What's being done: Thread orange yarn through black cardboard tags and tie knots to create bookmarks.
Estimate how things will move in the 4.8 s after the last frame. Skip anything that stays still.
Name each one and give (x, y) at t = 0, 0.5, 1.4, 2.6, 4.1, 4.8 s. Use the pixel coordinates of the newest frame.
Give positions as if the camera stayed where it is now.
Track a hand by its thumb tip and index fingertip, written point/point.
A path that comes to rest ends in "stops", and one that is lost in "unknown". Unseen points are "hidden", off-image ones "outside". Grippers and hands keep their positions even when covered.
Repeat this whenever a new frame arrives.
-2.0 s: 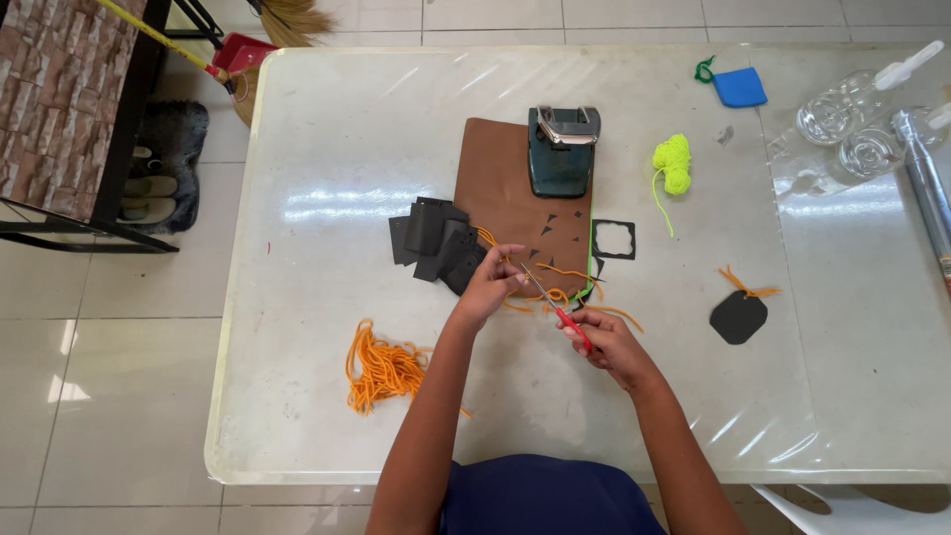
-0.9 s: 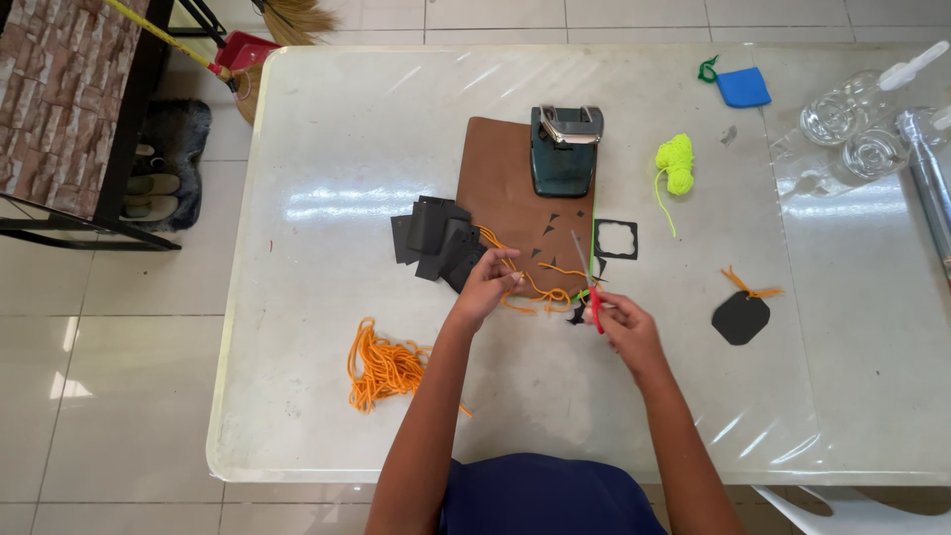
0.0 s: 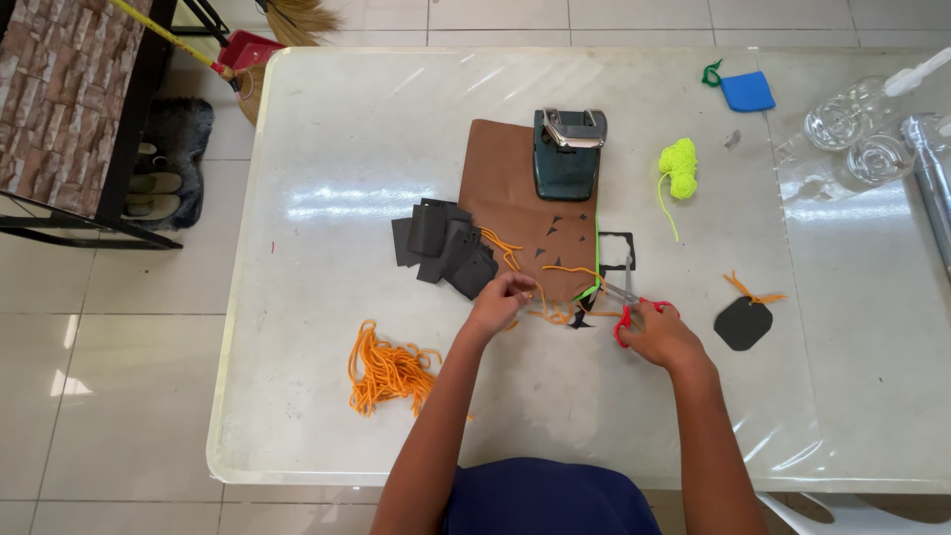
orange yarn strand: (542, 303) (545, 313) (574, 299) (593, 276) (557, 299) (548, 314)
short orange yarn offcut: hidden hidden hidden (677, 237) (704, 205) (704, 205)
left hand: (525, 298)/(532, 285) (525, 305)/(530, 301) (563, 290)/(569, 284) (583, 276)/(586, 267) (558, 291)/(551, 291) (539, 311)/(534, 315)
right hand: (621, 333)/(638, 305) (637, 327)/(660, 309) (625, 308)/(631, 296) (675, 245)/(674, 242) (577, 285)/(573, 283) (541, 318)/(547, 272)

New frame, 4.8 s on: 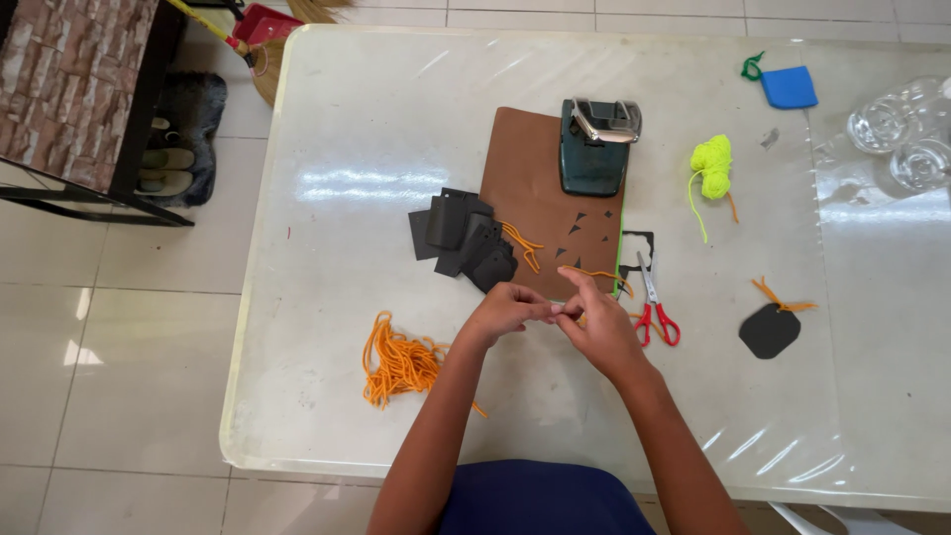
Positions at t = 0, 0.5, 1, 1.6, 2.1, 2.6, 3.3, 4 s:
orange yarn strand: (565, 312) (561, 310) (565, 302) (564, 297) (566, 303) (563, 301) (566, 298) (550, 292)
left hand: (556, 309)/(549, 312) (553, 303)/(553, 308) (554, 289)/(553, 299) (557, 294)/(557, 287) (555, 293)/(552, 293) (550, 289)/(538, 299) (495, 277)/(477, 251) (496, 280)/(486, 258)
right hand: (558, 317)/(566, 270) (556, 314)/(562, 282) (560, 302)/(561, 293) (561, 298)/(563, 299) (560, 302)/(562, 296) (555, 303)/(557, 293) (558, 296)/(558, 298) (540, 289)/(541, 291)

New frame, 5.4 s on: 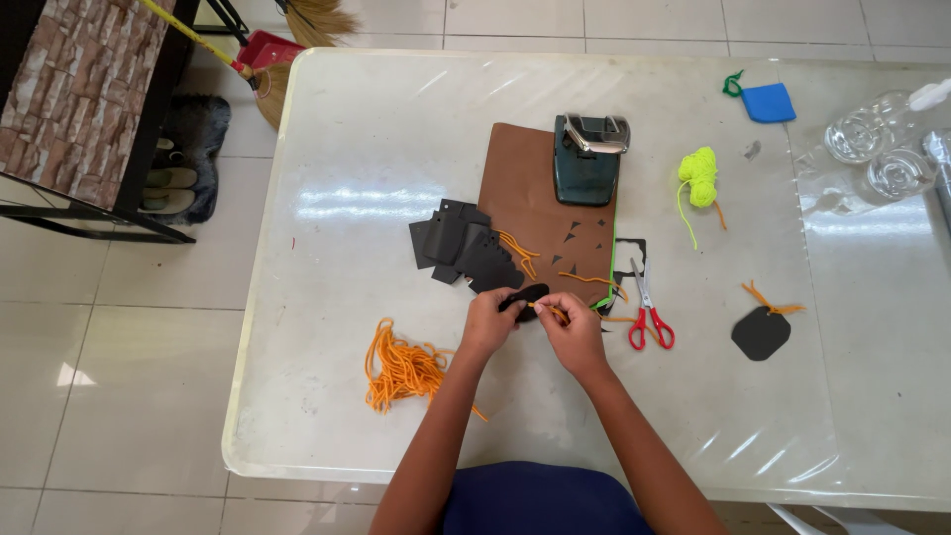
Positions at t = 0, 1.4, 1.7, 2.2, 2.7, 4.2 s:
orange yarn strand: (547, 309) (558, 310) (557, 310) (560, 301) (552, 299) (529, 289)
black cardboard tag: (525, 299) (540, 315) (539, 311) (549, 306) (546, 311) (549, 300)
left hand: (523, 305)/(523, 295) (537, 309)/(533, 301) (539, 308)/(535, 302) (528, 287)/(544, 287) (536, 293)/(543, 295) (516, 273)/(530, 283)
right hand: (539, 307)/(542, 308) (546, 305)/(554, 306) (549, 304)/(552, 297) stops

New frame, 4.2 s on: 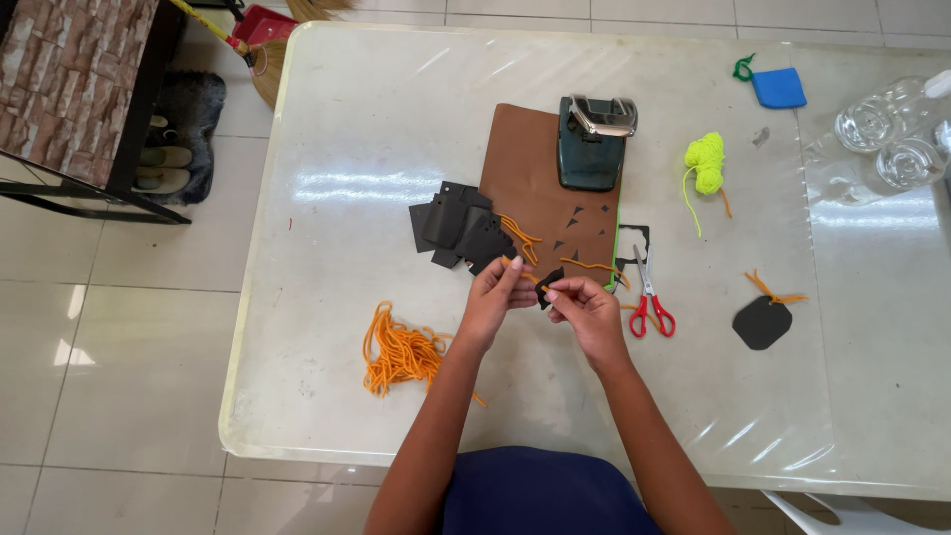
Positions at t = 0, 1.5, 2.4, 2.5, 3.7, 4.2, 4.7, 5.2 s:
orange yarn strand: (528, 276) (557, 269) (555, 270) (559, 267) (561, 273) (558, 276) (554, 283) (544, 283)
black cardboard tag: (548, 288) (548, 296) (547, 306) (548, 301) (543, 311) (542, 312) (541, 308) (544, 317)
left hand: (515, 261)/(528, 271) (549, 274)/(555, 273) (551, 271)/(555, 263) (551, 273)/(551, 265) (556, 275)/(554, 275) (553, 271)/(552, 278) stops
right hand: (553, 293)/(553, 286) (563, 289)/(564, 274) (568, 279)/(569, 272) (570, 275)/(568, 265) (557, 283)/(564, 277) (552, 286)/(562, 283) (566, 275)/(563, 272) (550, 294)/(549, 281)

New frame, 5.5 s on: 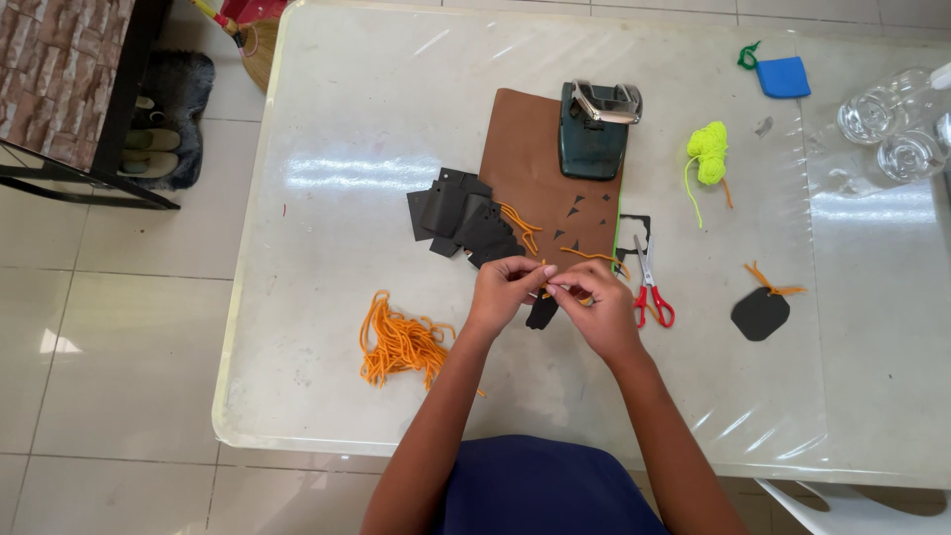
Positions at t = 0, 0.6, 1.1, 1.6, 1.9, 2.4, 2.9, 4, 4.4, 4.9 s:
orange yarn strand: (545, 281) (557, 283) (564, 276) (562, 278) (564, 281) (565, 280) (562, 282) (560, 272) (553, 274) (548, 289)
black cardboard tag: (542, 311) (547, 315) (550, 314) (549, 311) (549, 311) (551, 310) (549, 310) (562, 298) (558, 299) (547, 310)
left hand: (549, 267)/(548, 272) (555, 276)/(555, 273) (552, 277)/(554, 271) (550, 275)/(552, 271) (551, 275)/(553, 270) (550, 274)/(554, 268) (549, 277)/(552, 271) (528, 263)/(529, 263) (552, 288)/(549, 262) (547, 298)/(546, 256)
right hand: (554, 288)/(554, 279) (561, 281)/(570, 285) (563, 279)/(571, 270) (565, 285)/(594, 248) (646, 256)/(640, 255) (592, 278)/(576, 273) (578, 280)/(567, 287) (592, 275)/(587, 283) (584, 276)/(579, 282) (550, 296)/(555, 283)

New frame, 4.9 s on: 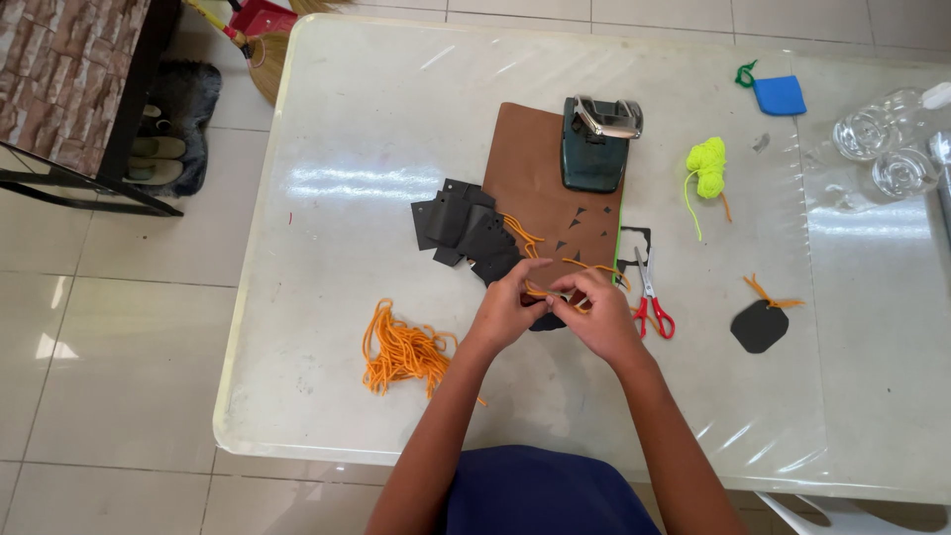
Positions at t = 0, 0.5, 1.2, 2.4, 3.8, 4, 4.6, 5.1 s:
black cardboard tag: (548, 315) (553, 313) (543, 314) (554, 314) (552, 294) (553, 295) (539, 296) (550, 298)
left hand: (549, 303)/(548, 262) (556, 303)/(553, 274) (547, 286)/(550, 286) (556, 290)/(555, 290) (545, 285)/(545, 285) (546, 285)/(543, 286) (540, 283)/(539, 284) (548, 296)/(541, 301)
right hand: (552, 301)/(556, 289) (575, 282)/(571, 283) (545, 311)/(563, 296) (572, 286)/(578, 280) (581, 287)/(579, 280) (582, 289)/(581, 279) (560, 300)/(572, 274) (560, 301)/(566, 291)

